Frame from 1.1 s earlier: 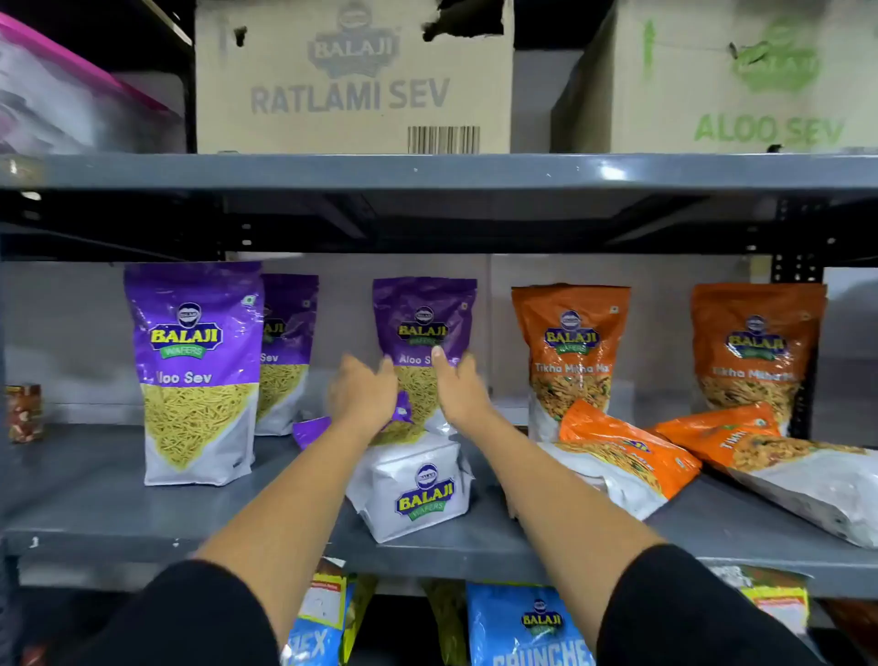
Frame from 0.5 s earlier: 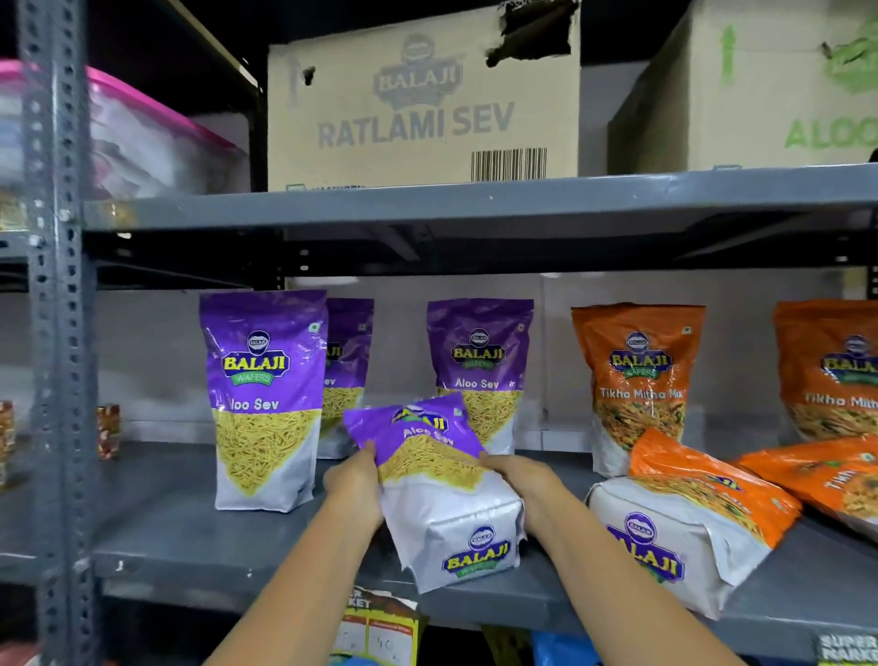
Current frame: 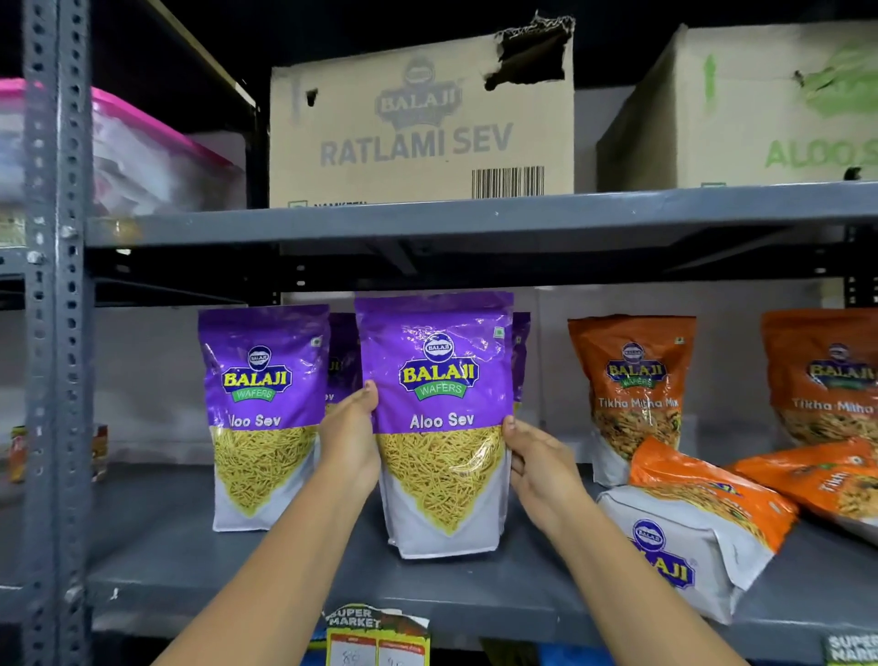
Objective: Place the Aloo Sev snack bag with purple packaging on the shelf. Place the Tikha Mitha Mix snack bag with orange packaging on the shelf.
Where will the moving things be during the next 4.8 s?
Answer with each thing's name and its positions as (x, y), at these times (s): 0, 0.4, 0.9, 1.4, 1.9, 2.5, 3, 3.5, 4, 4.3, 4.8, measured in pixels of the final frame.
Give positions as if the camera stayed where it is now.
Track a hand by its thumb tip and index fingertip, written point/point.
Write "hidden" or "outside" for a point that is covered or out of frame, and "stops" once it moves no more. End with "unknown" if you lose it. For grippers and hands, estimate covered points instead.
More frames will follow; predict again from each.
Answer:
orange Tikha Mitha Mix snack bag: (693, 526) (693, 526) (693, 526) (679, 524) (671, 417) (633, 425) (628, 419) stops
orange Tikha Mitha Mix snack bag: (823, 483) (823, 483) (823, 483) (823, 483) (823, 483) (823, 483) outside outside outside outside outside
left hand: (380, 385)/(382, 384) (383, 385)/(387, 385) (571, 388)/(571, 383) (645, 469)/(645, 486) (571, 383)/(571, 390) (553, 398)/(562, 409) (773, 445)/(755, 429) (813, 377)/(805, 387) (820, 317)/(798, 325) (838, 370)/(806, 380) (868, 505)/(848, 526)
right hand: (499, 428)/(490, 427) (490, 429)/(483, 432) (716, 378)/(728, 372) (770, 530)/(747, 528) (739, 364)/(728, 371) (691, 379)/(682, 390) outside outside outside outside outside

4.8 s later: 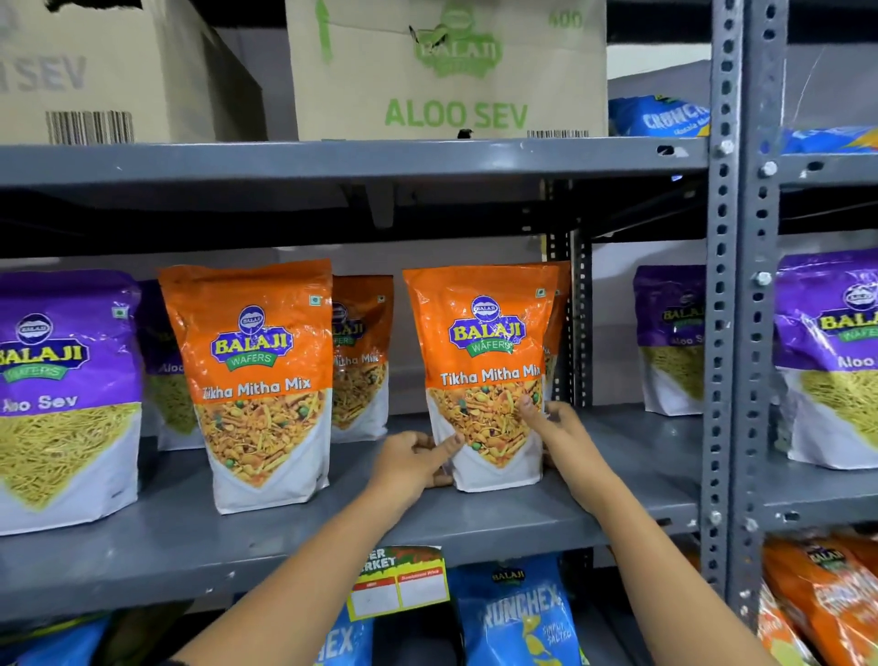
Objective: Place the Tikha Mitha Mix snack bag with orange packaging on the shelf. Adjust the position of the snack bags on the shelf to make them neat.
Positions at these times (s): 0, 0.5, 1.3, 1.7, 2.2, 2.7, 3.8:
purple Aloo Sev snack bag: (62, 401) (62, 401) (62, 401) (62, 401) (62, 401) (62, 401) (113, 394)
orange Tikha Mitha Mix snack bag: (258, 386) (258, 386) (258, 386) (267, 385) (314, 381) stops
orange Tikha Mitha Mix snack bag: (486, 376) (525, 369) (544, 370) stops
left hand: (458, 436)/(439, 455) (509, 426)/(481, 458) (326, 428)/(316, 405) (212, 445)/(232, 451) (244, 438)/(267, 436) (78, 457)/(66, 422) (8, 447)/(71, 446)
right hand: (520, 397)/(529, 399) (565, 381)/(563, 388) (581, 386)/(584, 376) (319, 441)/(337, 425) (364, 431)/(372, 431) (307, 438)/(304, 430) (109, 471)/(163, 444)

